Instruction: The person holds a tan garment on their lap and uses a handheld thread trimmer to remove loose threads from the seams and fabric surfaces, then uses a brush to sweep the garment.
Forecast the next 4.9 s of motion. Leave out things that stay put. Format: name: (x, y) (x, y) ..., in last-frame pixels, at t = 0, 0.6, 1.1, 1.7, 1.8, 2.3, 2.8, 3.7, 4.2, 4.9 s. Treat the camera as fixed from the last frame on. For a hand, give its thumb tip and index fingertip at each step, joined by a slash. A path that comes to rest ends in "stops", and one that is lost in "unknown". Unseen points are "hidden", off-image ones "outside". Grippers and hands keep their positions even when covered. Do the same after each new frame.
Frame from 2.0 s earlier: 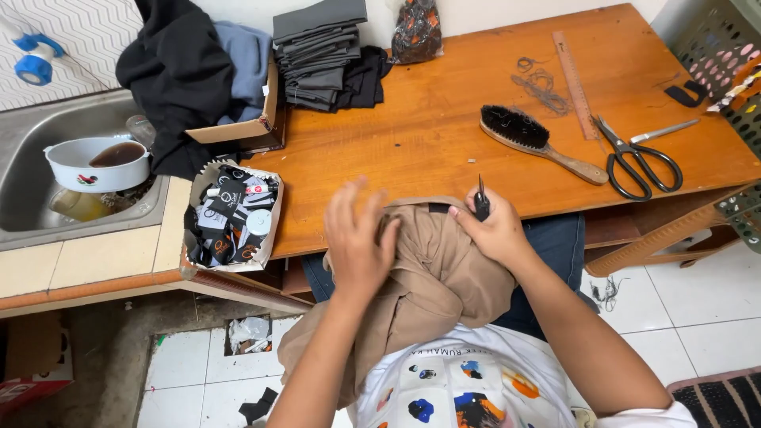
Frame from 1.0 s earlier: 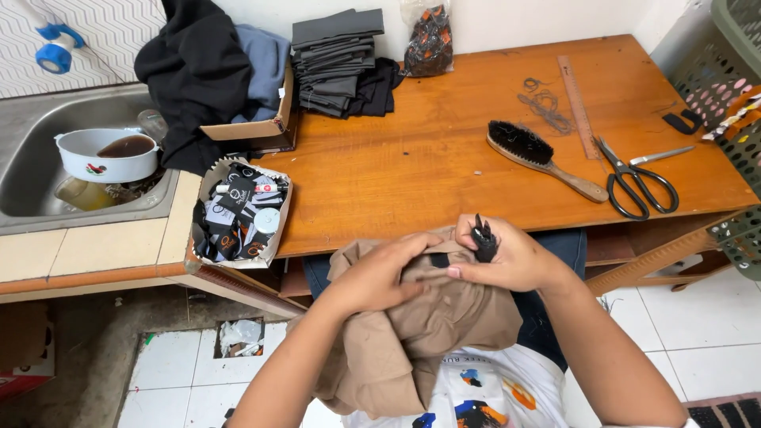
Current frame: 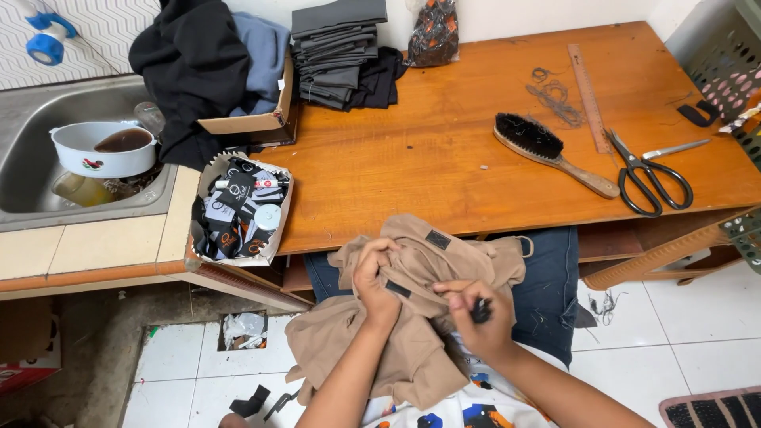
tan garment: (410, 315) (427, 307) (405, 313) (397, 319) (404, 317) (378, 310) (393, 307) (408, 305) (413, 298) (408, 296)
black thread trimmer: (480, 310) (484, 247) (479, 299) (452, 245) (452, 245) (474, 291) (481, 275) (496, 277) (502, 269) (503, 275)
left hand: (393, 255)/(389, 274) (408, 312)/(424, 304) (426, 281)/(413, 265) (414, 325)/(423, 289) (406, 326)/(421, 287) (446, 288)/(441, 266) (401, 280)/(416, 274) (412, 287)/(427, 270) (440, 308)/(440, 279) (443, 309)/(447, 300)
right hand: (452, 297)/(459, 312) (464, 254)/(479, 257) (451, 277)/(470, 298) (428, 244)/(450, 256) (428, 243)/(450, 257) (433, 284)/(469, 296) (444, 284)/(466, 290) (458, 289)/(485, 293) (471, 267)/(486, 281) (469, 267)/(488, 283)

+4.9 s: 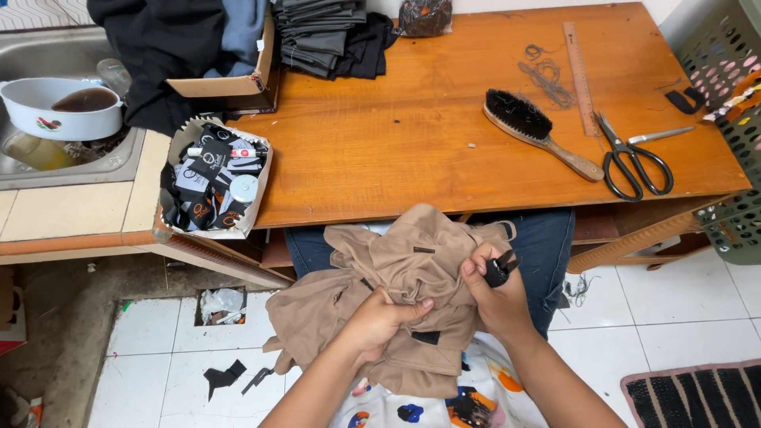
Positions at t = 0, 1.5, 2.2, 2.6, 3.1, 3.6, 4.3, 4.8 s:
black thread trimmer: (499, 270) (511, 313) (523, 331) (500, 354) (521, 328) (516, 338) (510, 338) (508, 345)
left hand: (435, 303)/(439, 293) (407, 296)/(426, 279) (442, 316)/(446, 285) (428, 310)/(438, 295) (424, 299)/(442, 287) (420, 296)/(438, 288) (441, 322)/(452, 292) (433, 298)/(433, 291)
right hand: (464, 261)/(483, 278) (452, 315)/(496, 314) (469, 314)/(506, 330) (446, 330)/(484, 348) (471, 310)/(508, 326) (493, 311)/(499, 331) (469, 312)/(497, 328) (480, 314)/(494, 336)

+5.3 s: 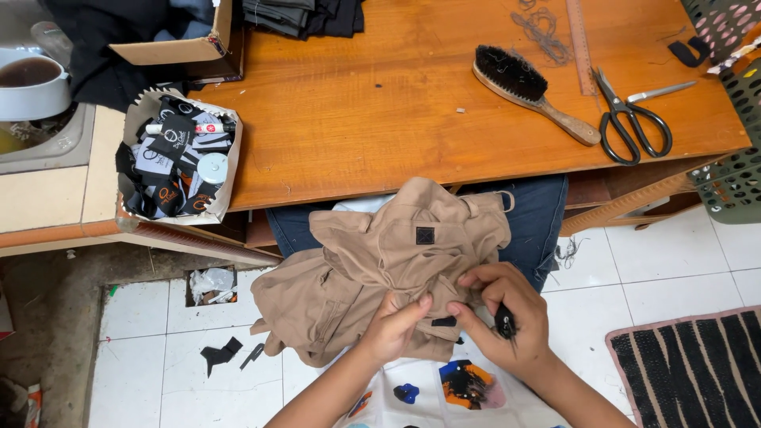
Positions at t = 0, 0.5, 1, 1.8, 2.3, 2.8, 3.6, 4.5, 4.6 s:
black thread trimmer: (505, 323) (526, 312) (518, 340) (501, 341) (503, 354) (518, 355) (524, 326) (511, 316) (530, 302)
left hand: (430, 296)/(423, 316) (431, 289)/(435, 290) (416, 283)/(380, 236) (414, 312)/(410, 328) (410, 300)/(413, 282) (433, 299)/(422, 276) (428, 301)/(391, 267) (432, 295)/(393, 279) (412, 282)/(395, 266)
right hand: (454, 306)/(494, 317) (474, 299)/(505, 314) (474, 312)/(501, 333) (453, 316)/(488, 327) (453, 302)/(487, 332) (462, 312)/(499, 341) (473, 304)/(508, 326) (474, 290)/(500, 314) (480, 290)/(511, 307)

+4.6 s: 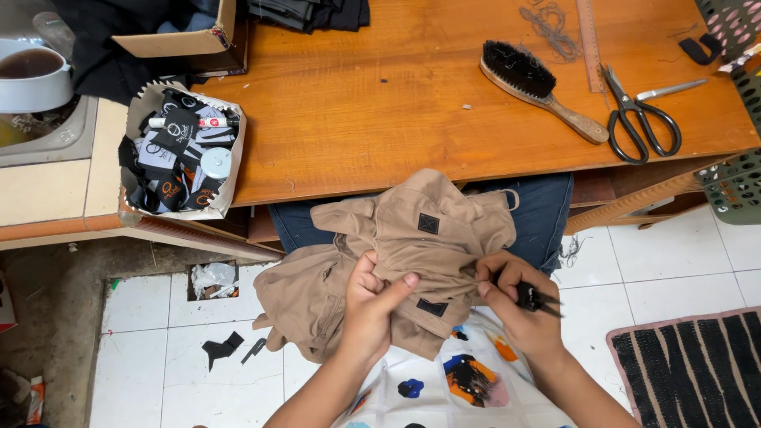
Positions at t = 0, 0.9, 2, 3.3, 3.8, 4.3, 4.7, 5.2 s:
black thread trimmer: (534, 298) (507, 317) (499, 335) (521, 323) (490, 340) (527, 276) (541, 288) (526, 291)
left hand: (415, 277)/(397, 261) (435, 281)/(448, 289) (435, 299)/(437, 303) (443, 277)/(436, 302) (445, 278)/(424, 298) (465, 291)/(468, 270) (454, 284)/(455, 275) (466, 295)/(455, 273)
right hand: (483, 285)/(514, 303) (461, 294)/(491, 314) (450, 306)/(486, 330) (473, 294)/(510, 315) (465, 298)/(480, 311) (481, 277)/(509, 284) (491, 287)/(522, 292) (475, 280)/(508, 296)

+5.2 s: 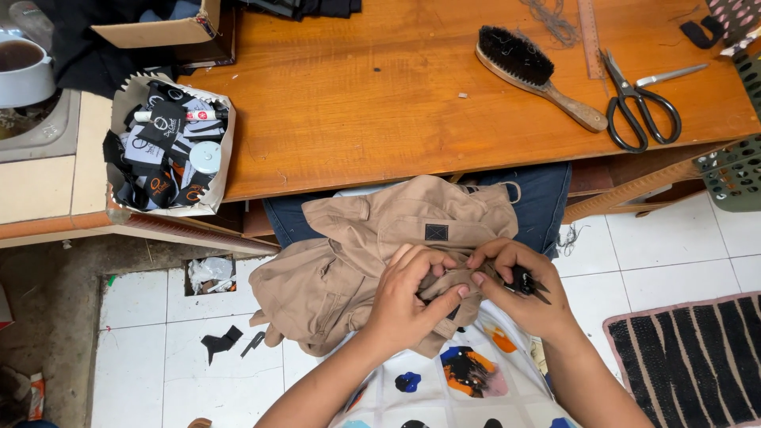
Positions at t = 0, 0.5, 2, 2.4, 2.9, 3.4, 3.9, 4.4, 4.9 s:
tan garment: (380, 250) (381, 250) (368, 251) (377, 258) (375, 252) (389, 248) (401, 248) (400, 253) (398, 257)
black thread trimmer: (526, 283) (518, 310) (534, 317) (530, 310) (516, 283) (531, 281) (490, 300) (472, 298) (467, 301)
left hand: (465, 288)/(453, 266) (461, 283)/(461, 268) (452, 302)/(445, 287) (458, 291)/(460, 282) (461, 291)/(459, 276) (451, 298)/(445, 294) (459, 293)/(469, 294) (452, 298)/(457, 293) (458, 301)/(455, 305)
right hand: (474, 273)/(508, 289) (476, 277)/(504, 310) (487, 291)/(521, 312) (484, 281)/(512, 312) (461, 281)/(502, 292) (502, 300)/(517, 286) (494, 319)/(484, 291) (482, 307)/(472, 287) (477, 309)/(468, 291)

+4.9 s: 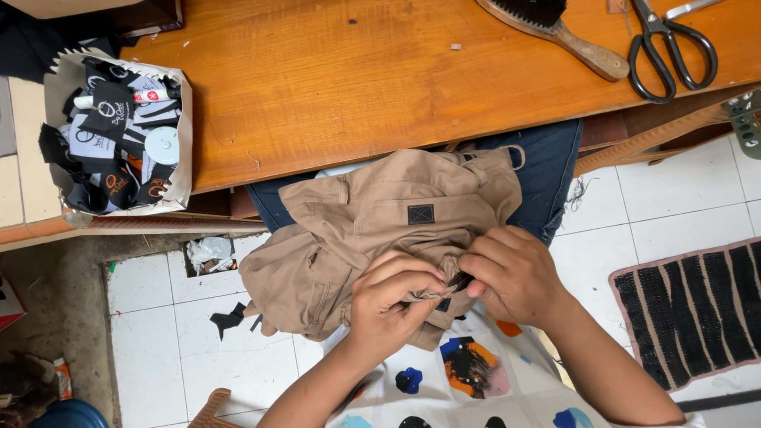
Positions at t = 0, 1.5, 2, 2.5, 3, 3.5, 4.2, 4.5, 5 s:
black thread trimmer: (460, 282) (451, 257) (457, 270) (455, 272) (456, 272) (455, 275) (453, 274) hidden hidden
left hand: (449, 285)/(445, 290) (444, 278)/(452, 264) (452, 277)/(451, 262) (451, 274)/(450, 266) (454, 274)/(451, 267) (456, 276)/(451, 267) (454, 279)/(453, 271) (450, 278)/(444, 253) (448, 270)/(445, 270)
right hand: (470, 292)/(462, 267) (470, 248)/(446, 252) (469, 264)/(468, 273) (469, 265)/(467, 274) (467, 264)/(469, 277) (468, 265)/(470, 276) (464, 268)/(466, 272) (475, 252)/(471, 270) (478, 252)/(463, 268)

